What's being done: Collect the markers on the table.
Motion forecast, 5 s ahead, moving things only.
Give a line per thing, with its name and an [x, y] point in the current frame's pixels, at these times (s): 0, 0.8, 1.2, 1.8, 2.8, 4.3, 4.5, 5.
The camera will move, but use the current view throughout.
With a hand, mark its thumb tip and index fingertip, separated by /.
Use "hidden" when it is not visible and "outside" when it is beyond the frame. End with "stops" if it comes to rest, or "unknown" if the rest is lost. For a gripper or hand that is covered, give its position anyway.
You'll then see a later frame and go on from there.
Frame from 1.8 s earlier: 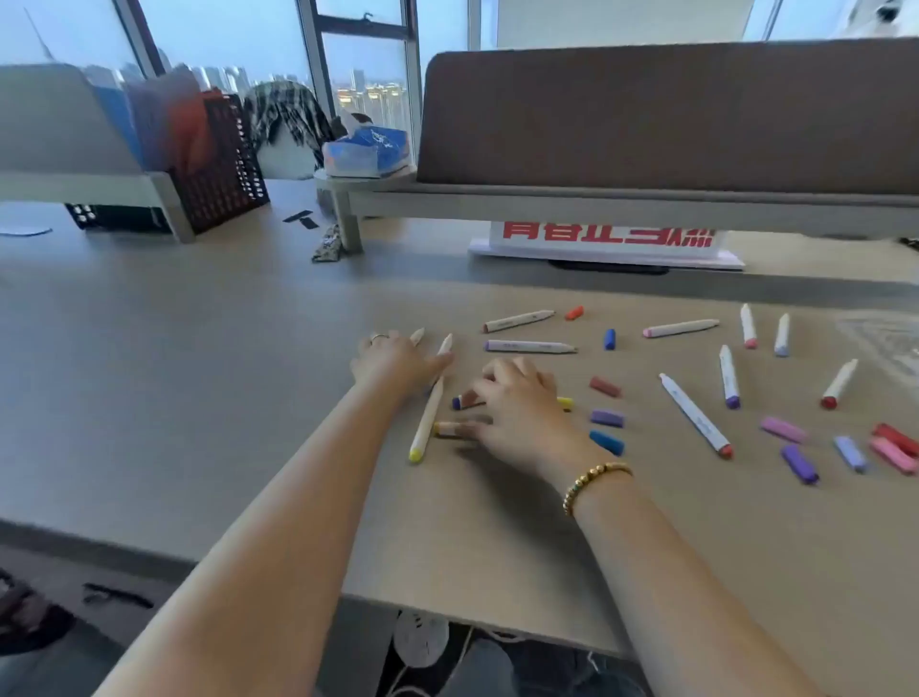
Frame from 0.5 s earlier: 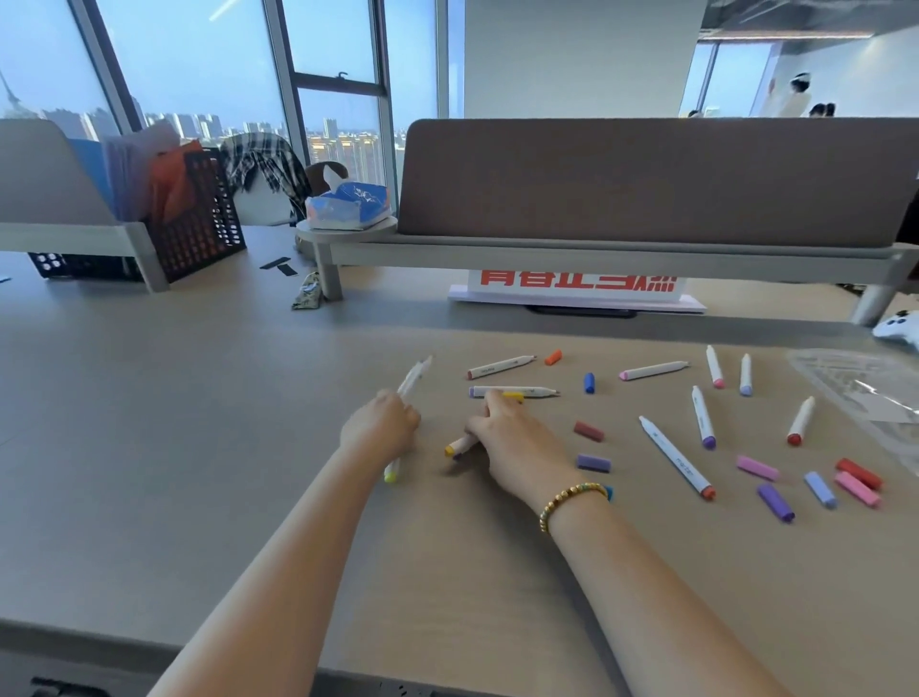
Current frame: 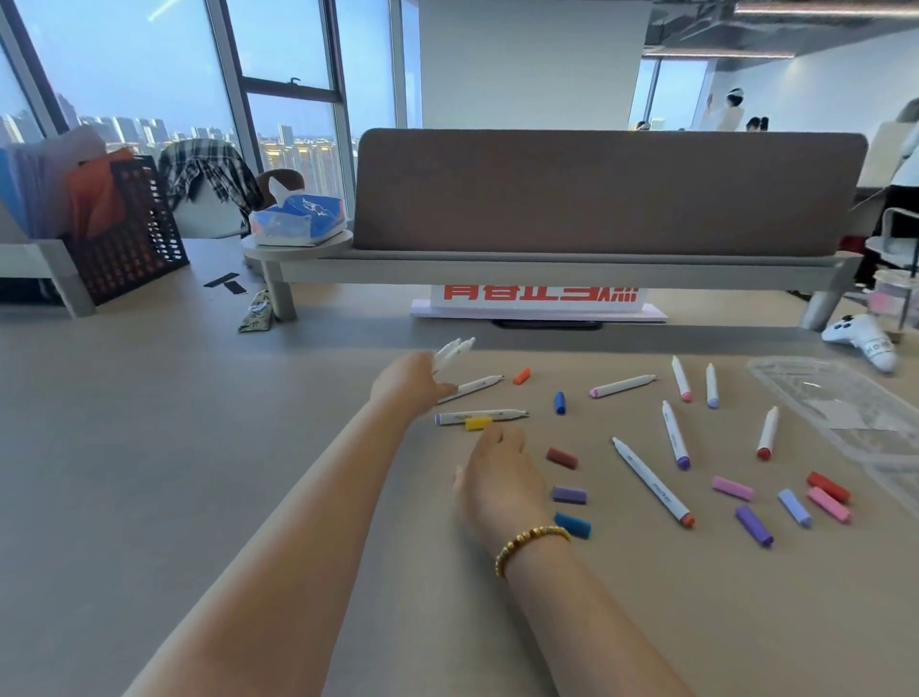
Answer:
bunch of white markers: [445, 358] [441, 360] [474, 360] [504, 396] [640, 340] [667, 384] [649, 369] [626, 350]
bunch of white markers: [456, 465] [490, 442] [515, 398] [626, 449] [800, 370] [740, 368] [721, 358] [706, 368]
left hand: [451, 384]/[434, 375] [431, 391]/[419, 387] [457, 383]/[451, 382] [484, 418]/[467, 402] [628, 365]/[612, 368] [646, 410]/[631, 400] [630, 393]/[614, 390] [619, 380]/[605, 387]
right hand: [465, 468]/[491, 435] [515, 466]/[522, 445] [535, 427]/[544, 412] [644, 465]/[648, 463] [782, 386]/[776, 396] [750, 395]/[751, 395] [721, 381]/[730, 384] [718, 398]/[712, 399]

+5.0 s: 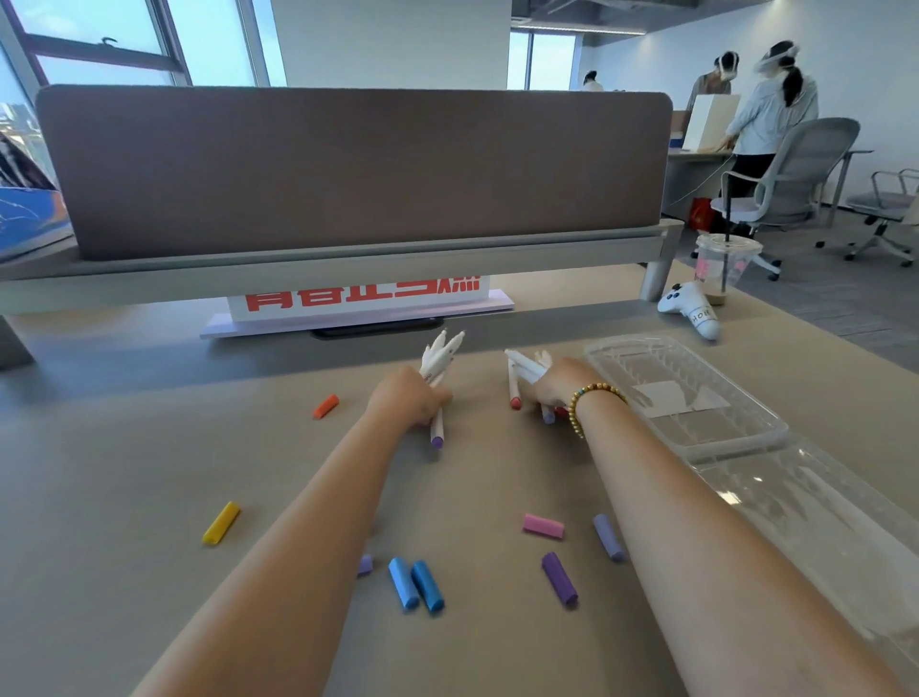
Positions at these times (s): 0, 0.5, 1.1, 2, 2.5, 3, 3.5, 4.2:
bunch of white markers: [437, 361] [412, 355] [398, 360] [421, 387] [408, 394] [174, 404] outside [30, 556]
bunch of white markers: [531, 368] [506, 350] [519, 335] [522, 384] [528, 388] [398, 385] [118, 509] [127, 523]
left hand: [440, 395]/[425, 405] [430, 374]/[417, 367] [424, 365]/[420, 354] [445, 408]/[431, 397] [438, 403]/[431, 393] [223, 405]/[204, 407] [42, 583]/outside [12, 569]/outside
right hand: [545, 400]/[540, 402] [512, 380]/[516, 361] [494, 359]/[499, 353] [475, 392]/[495, 392] [499, 390]/[494, 396] [350, 384]/[352, 401] [66, 559]/[103, 539] [135, 553]/[194, 487]

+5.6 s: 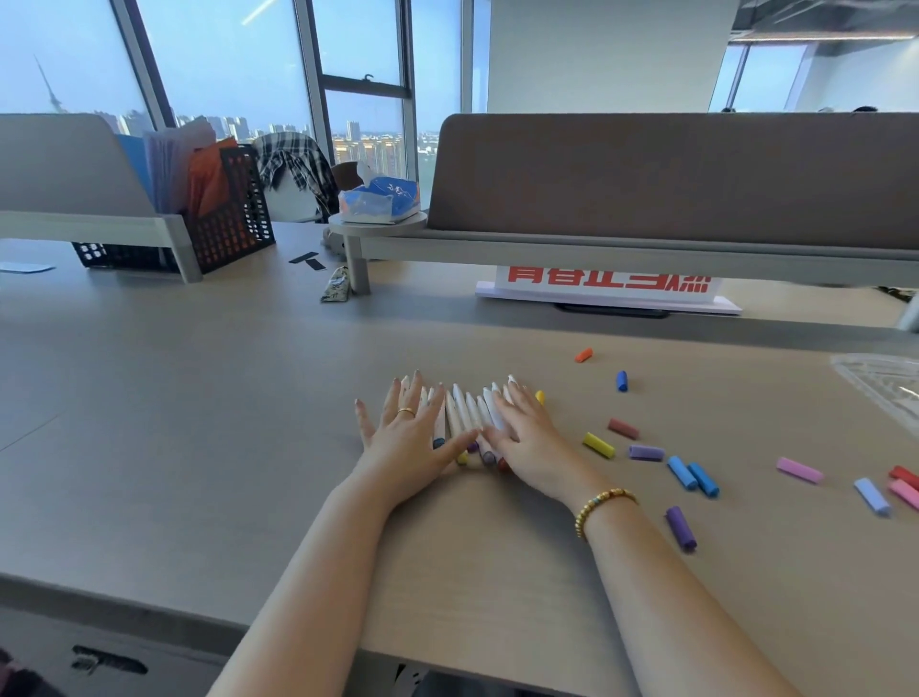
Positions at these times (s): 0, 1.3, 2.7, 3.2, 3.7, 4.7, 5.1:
bunch of white markers: [485, 420] [505, 413] stops
orange marker cap: [583, 355] [583, 355] [583, 355] [583, 355] [588, 353] [607, 377] [620, 408]
dark blue marker cap: [622, 381] [622, 381] [622, 381] [622, 381] [622, 381] [694, 413] [833, 436]
violet marker cap: [646, 453] [646, 453] [641, 436] [623, 386] hidden hidden hidden
left hand: [472, 427]/[442, 379] [490, 410]/[503, 378] [657, 436]/[625, 418] [613, 389]/[611, 382] [594, 333]/[609, 357] [640, 381]/[651, 392] [667, 419]/[664, 430]
right hand: [483, 420]/[491, 384] [573, 415]/[538, 384] [670, 454]/[682, 446] [717, 418]/[702, 421] [693, 377]/[673, 381] [684, 402]/[689, 410] [821, 424]/[797, 404]

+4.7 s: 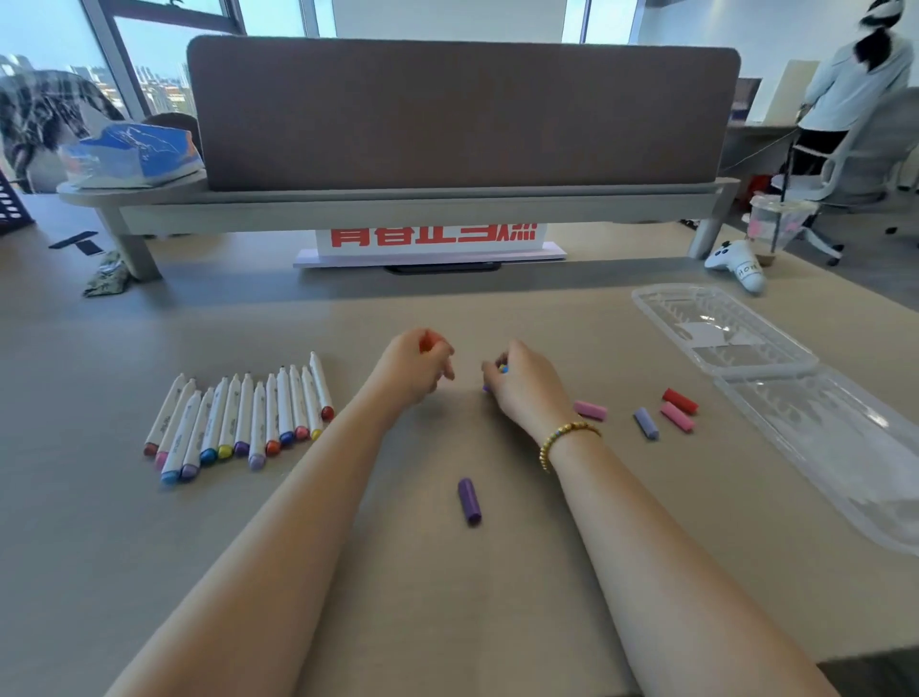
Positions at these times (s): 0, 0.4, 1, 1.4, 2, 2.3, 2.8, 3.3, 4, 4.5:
orange marker cap: [427, 342] [429, 380] [452, 465] [484, 441] hidden hidden hidden hidden hidden hidden
dark blue marker cap: [501, 369] [610, 373] hidden hidden hidden hidden hidden hidden hidden hidden
purple marker cap: [470, 500] [470, 500] [470, 500] [499, 465] [547, 431] hidden hidden hidden hidden hidden
pink marker cap: [590, 411] [590, 411] [579, 409] [579, 409] hidden hidden hidden hidden [492, 386] [272, 322]
lavender marker cap: [646, 423] [646, 423] [646, 423] [646, 423] [646, 423] [646, 423] [651, 426] [517, 390] [319, 337] [243, 320]
coral pink marker cap: [676, 417] [676, 417] [676, 417] [676, 417] [676, 417] [667, 411] [664, 400] hidden hidden hidden
left hand: [443, 345]/[451, 356] [452, 386]/[447, 401] [487, 485]/[510, 465] [508, 445]/[501, 433] [552, 438]/[529, 444] [582, 405]/[603, 399] [651, 415]/[641, 400] [536, 417]/[523, 407] [330, 335]/[316, 362] [244, 316]/[224, 324]
right hand: [489, 360]/[498, 367] [598, 364]/[582, 347] [588, 398]/[594, 402] [598, 404]/[598, 401] [614, 390]/[619, 388] [690, 387]/[698, 395] [674, 401]/[678, 401] [651, 409]/[645, 408] [491, 392]/[508, 399] [279, 328]/[279, 328]

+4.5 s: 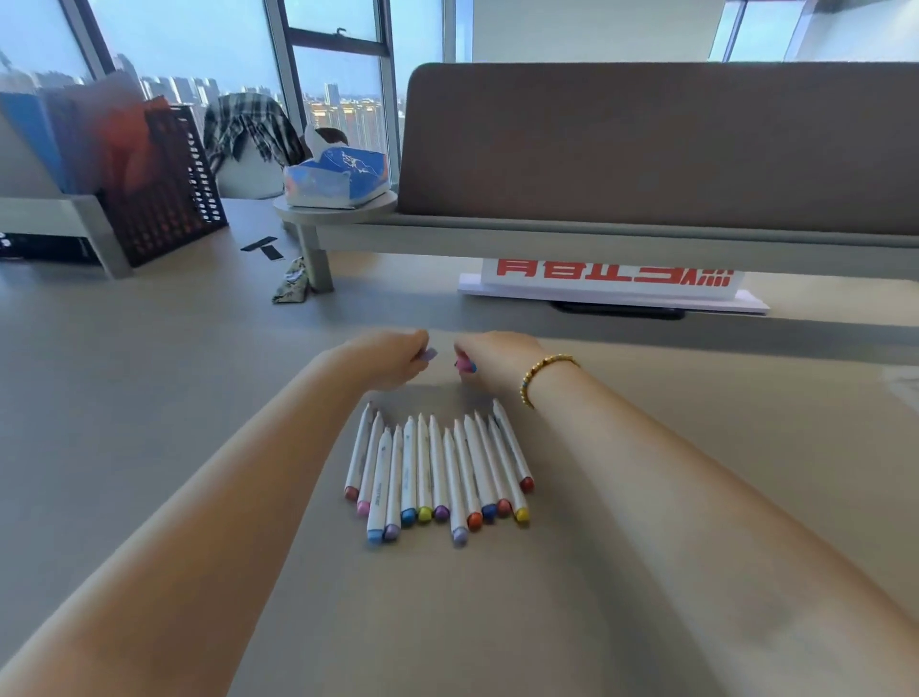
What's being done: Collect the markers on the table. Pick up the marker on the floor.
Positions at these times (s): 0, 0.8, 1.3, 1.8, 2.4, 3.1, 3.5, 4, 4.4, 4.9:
pink marker cap: [464, 364] [464, 375] [460, 399] [460, 399] [460, 399] hidden hidden hidden hidden hidden
lavender marker cap: [428, 354] [432, 377] [423, 376] [423, 376] hidden hidden hidden hidden hidden hidden
left hand: [430, 350]/[409, 356] [428, 386]/[435, 365] [404, 372]/[416, 367] [402, 365]/[413, 356] outside unknown
right hand: [464, 368]/[464, 368] [451, 382]/[447, 357] [484, 370]/[455, 358] [505, 362]/[478, 350] outside unknown

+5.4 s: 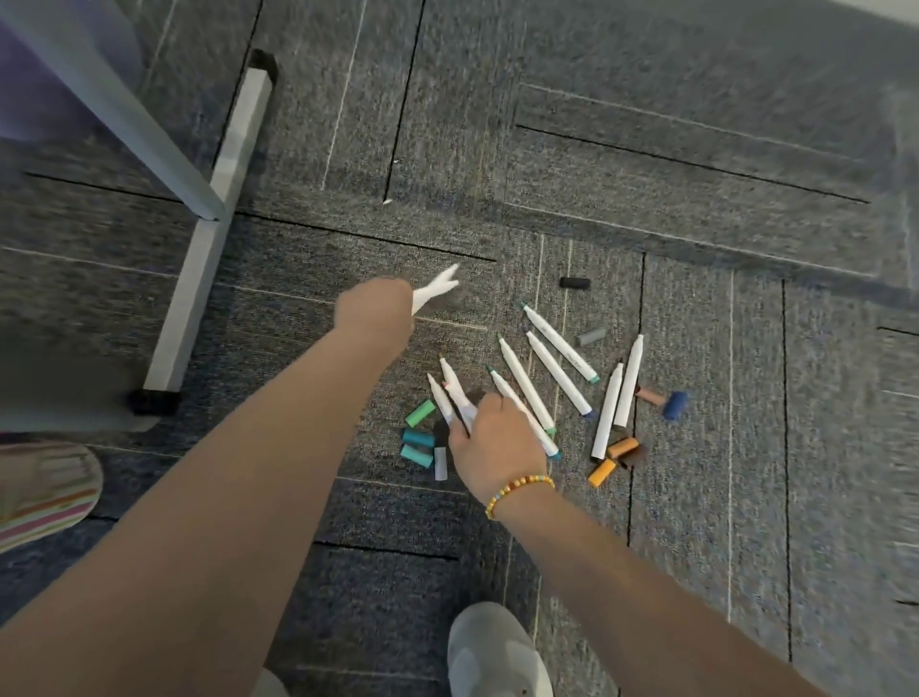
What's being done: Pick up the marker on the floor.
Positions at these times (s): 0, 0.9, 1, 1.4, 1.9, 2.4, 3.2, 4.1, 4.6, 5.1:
bunch of white markers: [431, 290] [505, 387] [514, 381] [497, 367] [503, 357] [544, 336] [576, 361] hidden hidden hidden
bunch of white markers: [458, 400] [586, 336] [571, 338] [557, 340] [559, 347] [718, 346] [644, 345] hidden hidden hidden
left hand: [400, 312]/[393, 298] [533, 401]/[508, 428] [548, 396]/[511, 420] [503, 391]/[483, 401] [495, 379]/[468, 373] [560, 363]/[541, 353] [581, 389]/[555, 392] unknown
right hand: [455, 413]/[480, 398] [574, 358]/[596, 355] [559, 362]/[589, 340] [569, 362]/[596, 321] [559, 378]/[574, 370] [686, 368]/[697, 373] [620, 371]/[645, 381] unknown

